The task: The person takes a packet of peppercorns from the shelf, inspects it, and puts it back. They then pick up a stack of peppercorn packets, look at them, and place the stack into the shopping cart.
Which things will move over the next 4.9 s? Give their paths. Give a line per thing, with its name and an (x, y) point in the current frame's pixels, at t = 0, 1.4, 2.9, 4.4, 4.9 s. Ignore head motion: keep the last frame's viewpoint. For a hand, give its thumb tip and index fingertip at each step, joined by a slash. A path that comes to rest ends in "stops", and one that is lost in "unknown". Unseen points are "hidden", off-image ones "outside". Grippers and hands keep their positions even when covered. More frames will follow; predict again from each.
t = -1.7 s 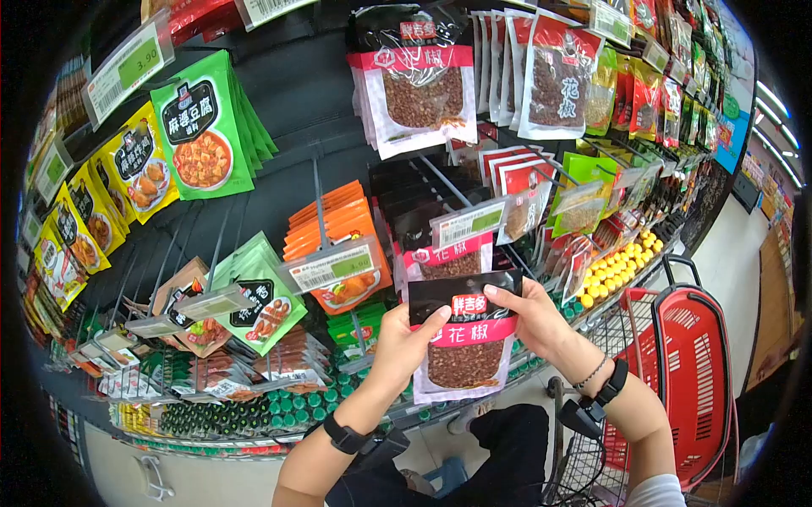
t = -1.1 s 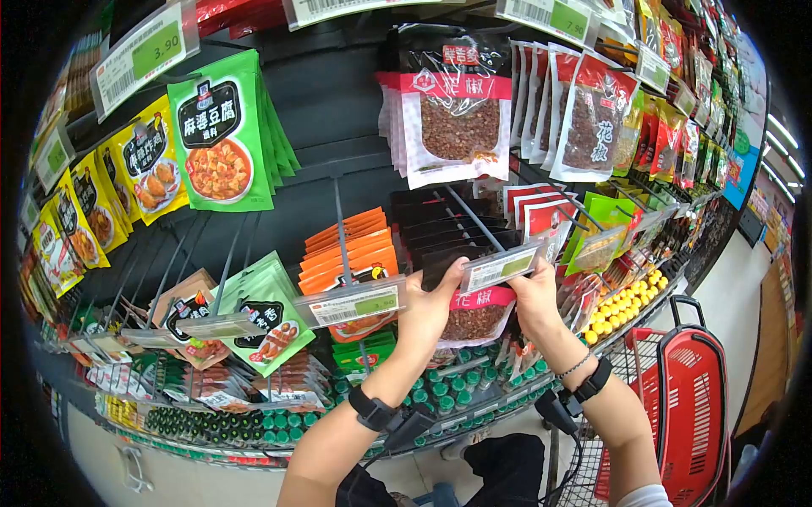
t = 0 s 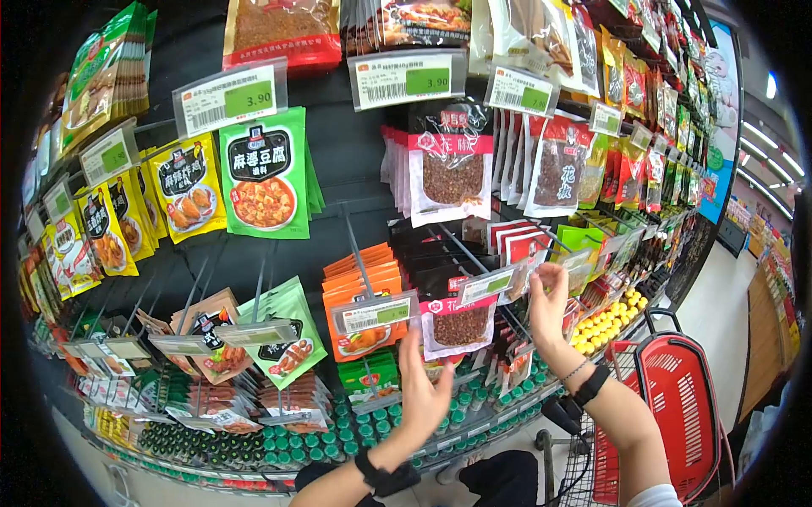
pink and black peppercorn packet: (452, 162) (476, 183) (409, 489) (406, 467) (424, 476)
left hand: (449, 364)/(419, 331) (474, 189)/(411, 159) (451, 477)/(466, 493) (382, 482)/(372, 467) (388, 488)/(391, 473)
right hand: (533, 276)/(542, 268) (495, 172)/(499, 167) outside/(486, 502) (469, 496)/(465, 475) (489, 480)/(478, 478)

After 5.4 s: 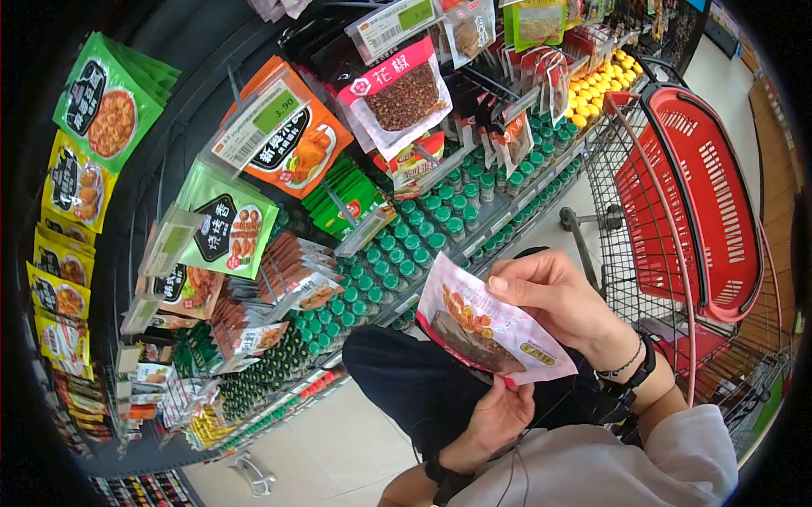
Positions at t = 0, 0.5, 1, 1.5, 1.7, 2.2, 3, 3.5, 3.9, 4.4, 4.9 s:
pink and black peppercorn packet: (482, 330) (478, 340) (475, 337) (475, 326) (474, 324) (451, 306) (460, 217) (422, 120) (398, 77) (390, 77) (377, 68)
left hand: (489, 377)/(497, 373) (488, 378)/(493, 369) (481, 370)/(491, 356) (482, 365)/(491, 351) (479, 364)/(484, 355) (416, 331)/(442, 302) (459, 254)/(424, 211) (388, 79)/(367, 81) (370, 46)/(356, 46) (365, 48)/(350, 50) (409, 117)/(384, 79)
right hand: (500, 276)/(485, 290) (486, 295)/(477, 312) (494, 292)/(491, 298) (509, 271)/(511, 283) (508, 272)/(508, 285) (501, 324)/(493, 308) (528, 160)/(508, 151) (435, 73)/(427, 72) (417, 36)/(410, 35) (400, 28)/(404, 28) (401, 30)/(414, 15)

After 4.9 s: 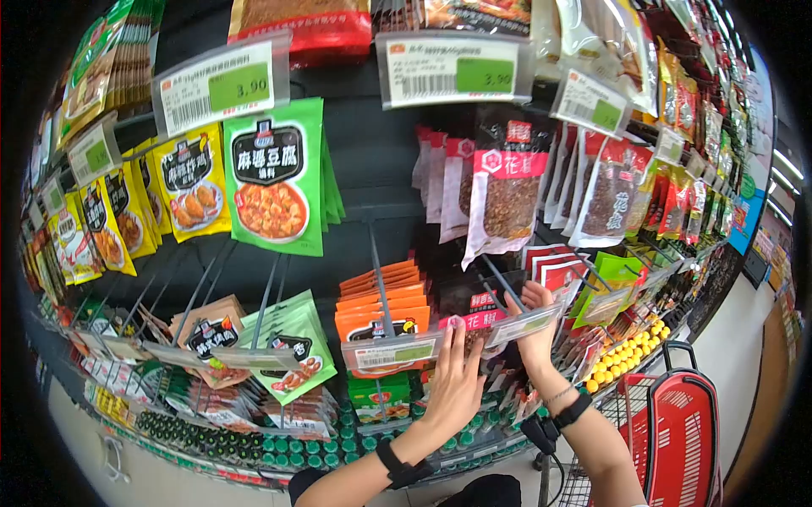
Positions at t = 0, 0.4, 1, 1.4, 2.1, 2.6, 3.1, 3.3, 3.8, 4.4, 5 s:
pink and black peppercorn packet: (480, 324) (495, 375) (495, 375) (495, 375) (495, 375) (495, 375) (495, 375) (495, 375) (495, 375) (495, 375) hidden
pink and black peppercorn packet: (510, 188) (510, 188) (578, 230) (562, 384) (496, 468) (485, 488) outside outside (458, 461) (493, 390) (497, 345)
left hand: (481, 375)/(483, 341) (530, 262)/(463, 203) (563, 254)/(561, 238) (523, 442)/(518, 397) outside/(458, 482) outside outside outside/(447, 505) (441, 492)/(436, 471) (490, 367)/(486, 352) (493, 319)/(485, 309)
right hand: (511, 299)/(525, 287) (577, 254)/(583, 222) (614, 267)/(621, 243) (587, 436)/(616, 395) (566, 499)/(564, 471) (545, 500)/(552, 483) outside outside/(526, 503) (521, 506)/(515, 481) (527, 355)/(521, 348) (517, 322)/(522, 318)

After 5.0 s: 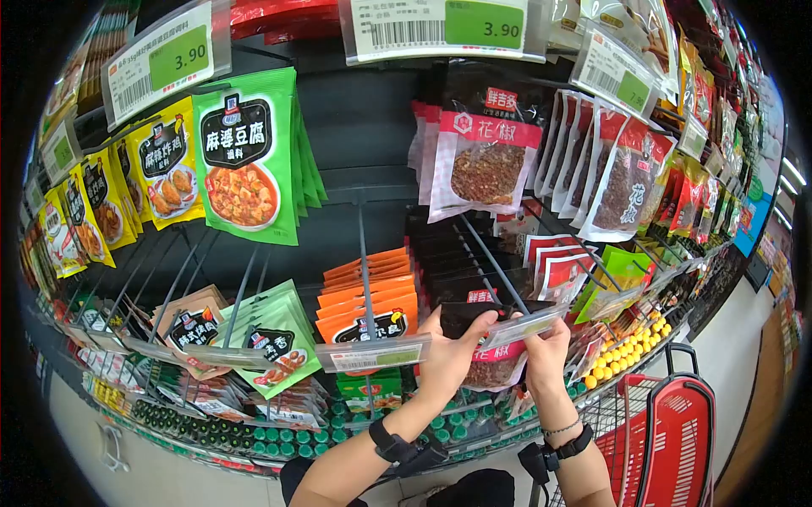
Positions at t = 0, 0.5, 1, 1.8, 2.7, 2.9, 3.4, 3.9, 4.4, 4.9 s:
pink and black peppercorn packet: (494, 345) (485, 331) (470, 334) stops
pink and black peppercorn packet: (487, 150) (487, 150) (487, 150) (501, 173) (565, 426) (546, 452) (522, 474) outside outside (485, 505)
left hand: (490, 318)/(481, 306) (476, 297)/(468, 294) (480, 406)/(469, 360) (469, 171)/(458, 155) (505, 482)/(512, 439) outside/(489, 471) outside/(476, 486) outside outside (446, 501)/(452, 503)
right hand: (517, 320)/(522, 316) (501, 291)/(506, 291) (521, 310)/(548, 298) (549, 170)/(540, 163) (602, 473)/(607, 436) (598, 481)/(580, 460) (581, 479)/(559, 488) outside (531, 505)/(513, 504) (538, 502)/(509, 498)

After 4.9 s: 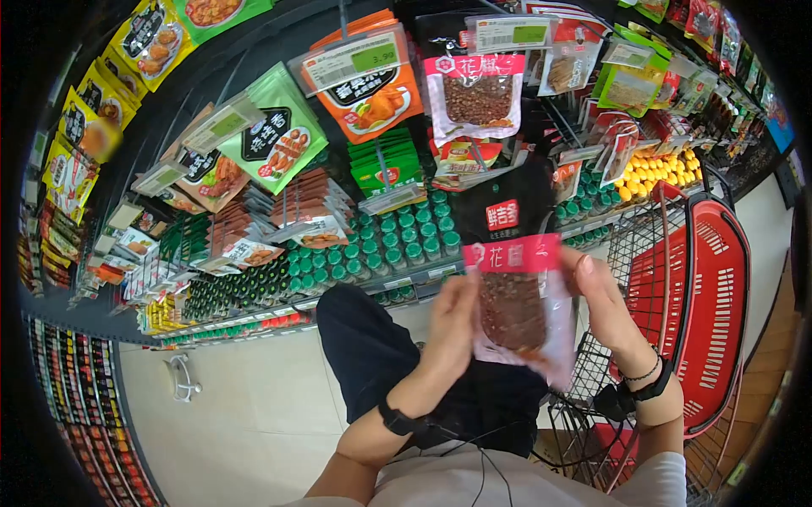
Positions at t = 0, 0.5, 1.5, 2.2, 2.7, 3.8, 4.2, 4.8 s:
pink and black peppercorn packet: (514, 279) (498, 275) (501, 299) (483, 210) (493, 112) (468, 81) (483, 91) (483, 91)
left hand: (469, 277)/(478, 283) (429, 278)/(435, 286) (515, 341)/(534, 334) (454, 210)/(458, 202) (476, 66)/(466, 61) (485, 146)/(479, 91) (480, 177)/(472, 131) outside
right hand: (574, 257)/(539, 258) (548, 260)/(521, 262) (548, 299)/(530, 267) (561, 206)/(568, 172) (530, 69)/(521, 61) (512, 66)/(546, 55) (549, 110)/(564, 88) outside

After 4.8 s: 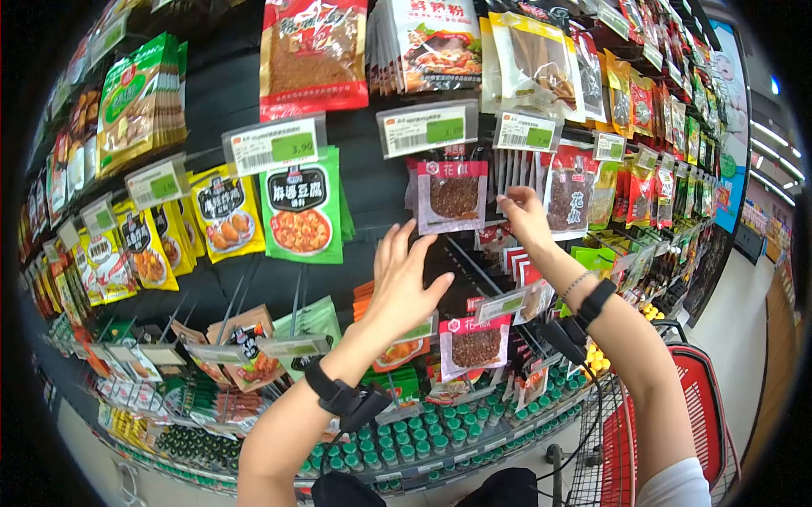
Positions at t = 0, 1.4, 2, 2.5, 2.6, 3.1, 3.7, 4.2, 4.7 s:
stack of peppercorn packets: (450, 190) (446, 186) (485, 210) (527, 235) (535, 250) (603, 398) (630, 443) (646, 430) (649, 422)
left hand: (444, 279)/(432, 237) (427, 185)/(422, 171) (450, 150)/(443, 158) (485, 162)/(472, 176) (490, 170)/(479, 184) (566, 400)/(568, 371) outside/(628, 478) (640, 494)/(642, 471) (630, 489)/(642, 451)
right hand: (502, 197)/(510, 193) (463, 153)/(460, 154) (497, 159)/(492, 167) (543, 174)/(532, 188) (553, 188)/(539, 201) (625, 349)/(591, 350) (600, 423)/(601, 434) (620, 414)/(620, 425) (622, 409)/(621, 415)

